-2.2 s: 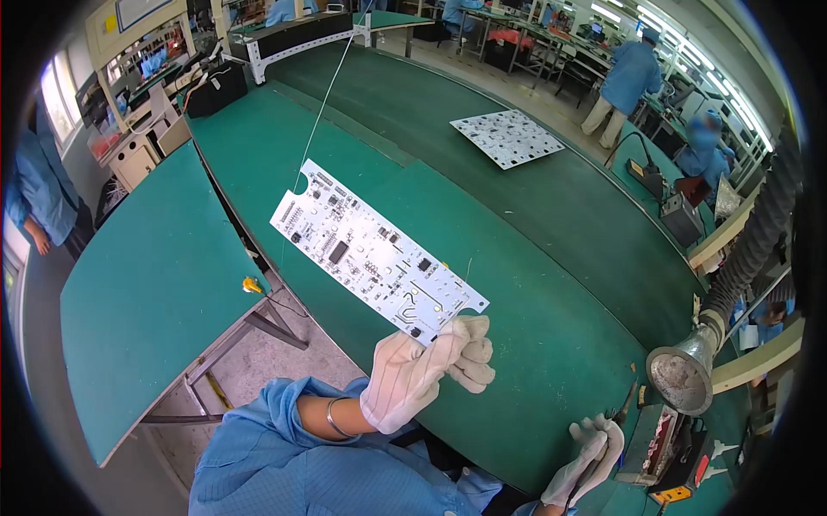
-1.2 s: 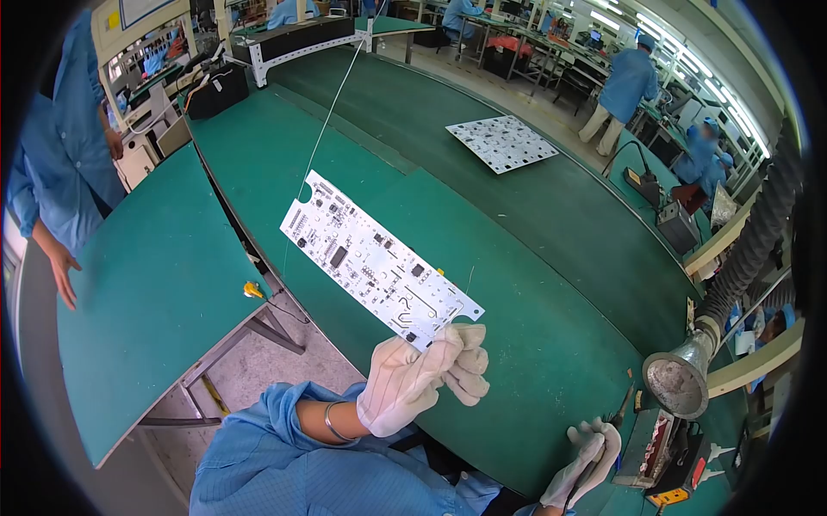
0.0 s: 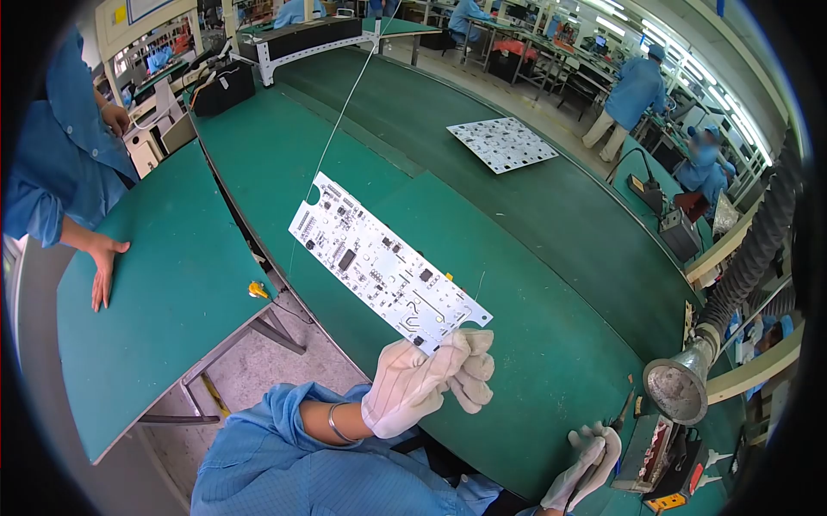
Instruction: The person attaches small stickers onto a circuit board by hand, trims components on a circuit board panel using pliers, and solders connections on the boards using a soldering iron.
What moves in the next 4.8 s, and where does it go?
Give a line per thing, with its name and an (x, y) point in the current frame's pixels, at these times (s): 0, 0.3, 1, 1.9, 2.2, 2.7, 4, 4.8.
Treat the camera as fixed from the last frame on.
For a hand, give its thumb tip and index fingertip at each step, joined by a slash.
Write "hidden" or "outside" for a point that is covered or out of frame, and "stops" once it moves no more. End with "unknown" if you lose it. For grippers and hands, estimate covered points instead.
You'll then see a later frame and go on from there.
white notched circuit board: (384, 266) (385, 266) (383, 267) (354, 246) (370, 256) (556, 284) (579, 350) (590, 352)
soldering iron: (616, 426) (617, 425) (617, 426) (612, 424) (614, 425) (659, 424) (636, 377) (643, 379)
thin solder wire: (481, 286) (482, 287) (481, 286) (457, 266) (470, 277) hidden (582, 325) (596, 320)
left hand: (452, 346)/(479, 339) (452, 347)/(478, 340) (452, 349)/(480, 342) (418, 331)/(455, 330) (435, 339)/(467, 340) (588, 405)/(573, 405) (550, 366)/(576, 334) (582, 350)/(577, 364)
right hand: (602, 442)/(608, 428) (602, 443)/(608, 427) (603, 443)/(605, 430) (591, 443)/(601, 428) (600, 444)/(604, 428) (655, 441)/(652, 421) (622, 366)/(629, 364) (625, 374)/(636, 368)

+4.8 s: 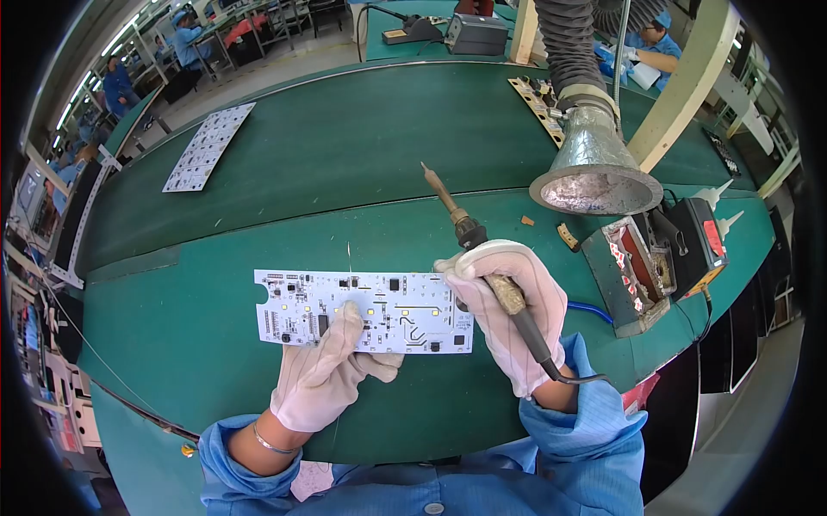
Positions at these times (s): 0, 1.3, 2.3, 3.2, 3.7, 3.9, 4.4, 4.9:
left hand: (356, 315)/(383, 322) (355, 307)/(392, 316) (354, 304)/(392, 313) (359, 305)/(395, 325) (356, 307)/(389, 310) (354, 310)/(383, 300) (359, 315)/(385, 293) (360, 320)/(381, 311)

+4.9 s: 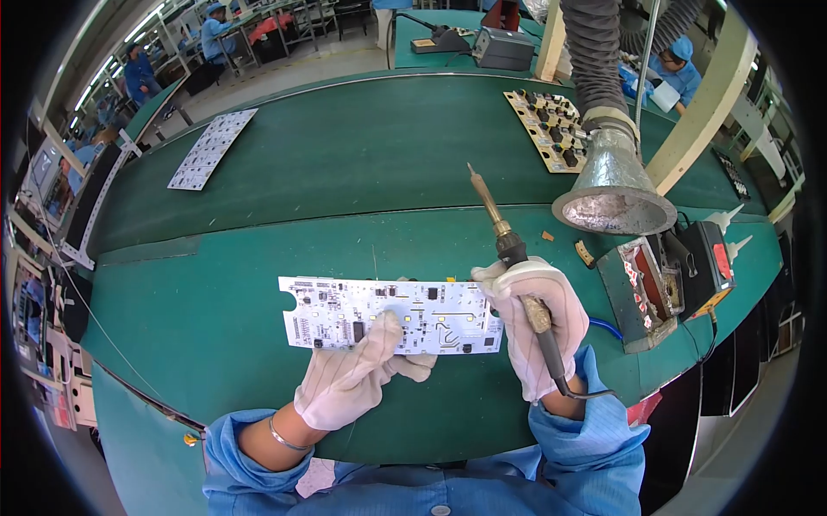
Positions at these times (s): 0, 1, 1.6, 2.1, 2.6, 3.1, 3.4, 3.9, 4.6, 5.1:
white notched circuit board: (392, 315) (390, 314) (397, 315) (398, 317) (401, 317) (403, 317) (403, 316) (399, 315) (403, 312) (399, 380)
soldering iron: (523, 279) (522, 280) (530, 281) (532, 283) (530, 283) (527, 283) (527, 282) (526, 282) (529, 282) (565, 296)
thin solder wire: (376, 264) (373, 263) (379, 264) (377, 265) (389, 264) (393, 265) (395, 264) (382, 263) (392, 260) (309, 322)
left hand: (391, 320)/(409, 313) (386, 317)/(409, 317) (392, 312)/(420, 326) (386, 313)/(416, 302) (401, 319)/(429, 329) (392, 320)/(422, 323) (396, 320)/(421, 324) (395, 318)/(425, 321) (376, 300)/(419, 302) (393, 405)/(417, 387)
right hand: (491, 296)/(497, 286) (490, 298)/(496, 287) (491, 298)/(497, 288) (493, 301)/(500, 291) (490, 298)/(497, 288) (495, 294)/(498, 283) (495, 293)/(499, 281) (488, 295)/(496, 284) (490, 286)/(500, 274) (505, 337)/(547, 324)

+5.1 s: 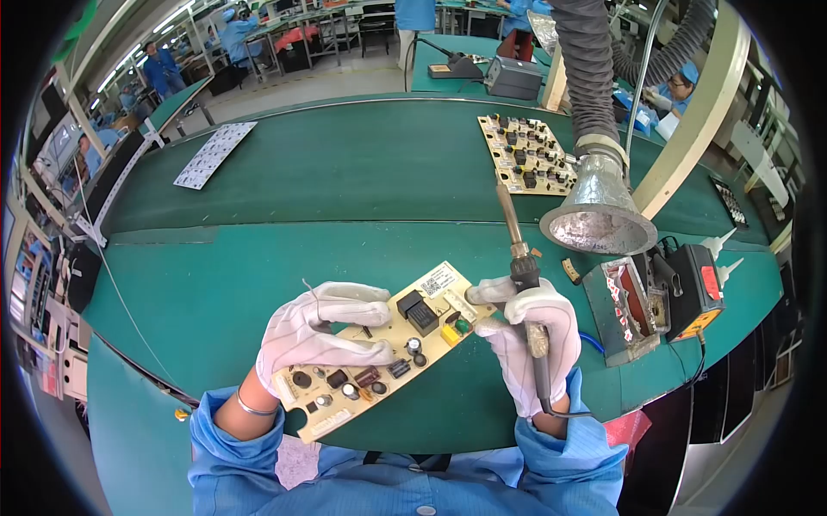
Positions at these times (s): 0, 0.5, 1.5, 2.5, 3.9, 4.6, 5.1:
white notched circuit board: (381, 351) (333, 322) (335, 309) stops
soldering iron: (527, 286) (545, 326) (722, 345) (679, 285) stops
thin solder wire: (311, 292) (326, 432) (439, 378) (472, 349) (603, 286) (606, 295) (607, 297)
white striped work glove: hidden hidden hidden (471, 431) (445, 400) stops
left hand: (374, 376)/(394, 354) (332, 350)/(347, 339) (420, 398)/(432, 376) (465, 414)/(471, 393) (589, 327)/(612, 299) (586, 320)/(610, 297) (577, 320)/(616, 293)
right hand: (477, 324)/(512, 311) (532, 369)/(574, 305) (750, 348)/(736, 334) (472, 444)/(454, 407) (625, 298)/(624, 292) (623, 296)/(621, 296) (624, 294)/(624, 300)

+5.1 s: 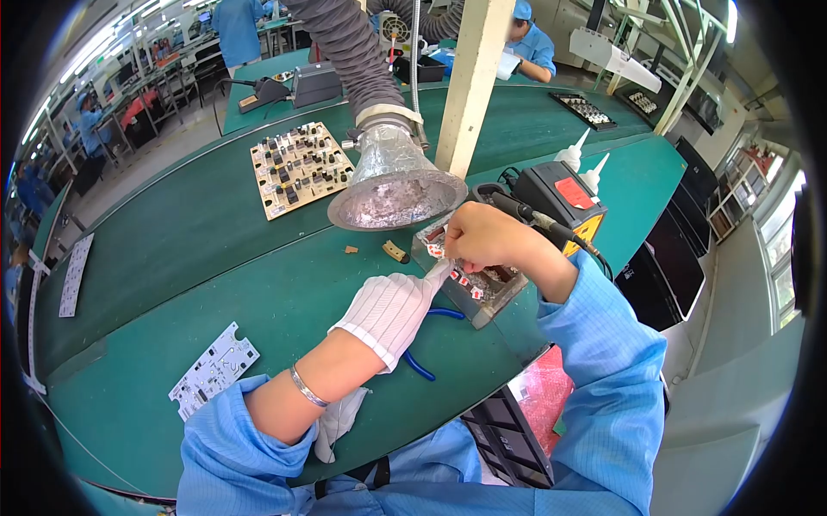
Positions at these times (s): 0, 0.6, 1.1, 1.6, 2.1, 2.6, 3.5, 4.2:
white notched circuit board: (215, 370) (215, 370) (215, 370) (231, 367) (245, 370) (249, 368) (255, 363) (255, 352)
thin solder wire: (432, 264) (343, 390) (301, 252) (172, 333) (192, 335) (199, 332) (205, 332) (204, 326)
small red and white sticker: (437, 250) (443, 225) (414, 227) (243, 324) (216, 346) (223, 346) (222, 343) (234, 318)
left hand: (409, 299)/(441, 255) (430, 295)/(449, 255) (295, 286)/(305, 267) (211, 391)/(179, 346) (221, 404)/(189, 345) (227, 400)/(196, 343) (234, 398)/(202, 344) (245, 385)/(199, 344)
right hand: (454, 252)/(461, 256) (452, 219)/(449, 228) (420, 233)/(423, 227) (248, 323)/(251, 318) (222, 341)/(223, 335) (233, 343)/(229, 337) (236, 335)/(225, 325) (243, 317)/(241, 311)

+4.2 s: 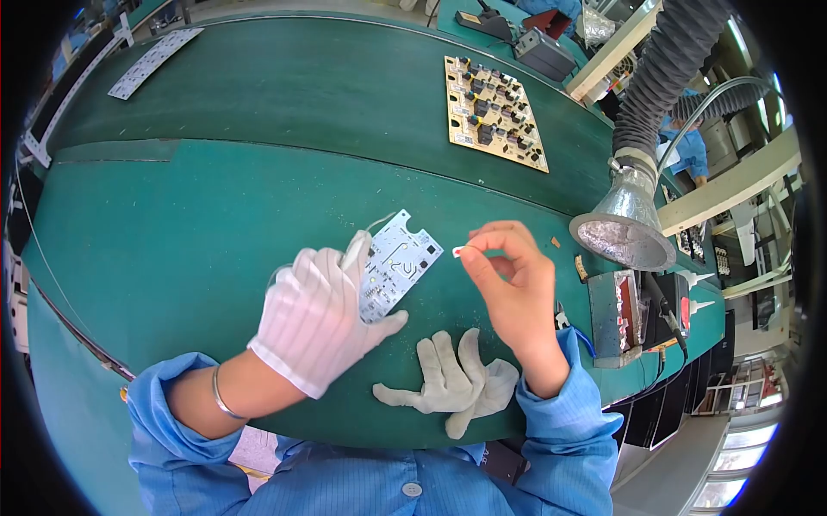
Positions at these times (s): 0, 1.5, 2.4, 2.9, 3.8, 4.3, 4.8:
white notched circuit board: (386, 275) (411, 312) (423, 310) (426, 311) (432, 305) (422, 298) (489, 213)
thin solder wire: (376, 223) (390, 244) (402, 249) (410, 250) (427, 232) (423, 288) (489, 210)
small red and white sticker: (459, 252) (427, 255) (435, 263) (449, 266) (477, 272) (491, 284) hidden
left hand: (386, 323)/(355, 241) (437, 329)/(375, 263) (434, 324)/(392, 271) (428, 327)/(400, 265) (457, 320)/(410, 249) (438, 374)/(415, 309) (526, 314)/(467, 233)
right hand: (462, 254)/(466, 248) (432, 258)/(436, 260) (440, 266)/(448, 269) (449, 270)/(457, 269) (509, 277)/(507, 251) (514, 283)/(519, 253) (538, 325)/(499, 278)

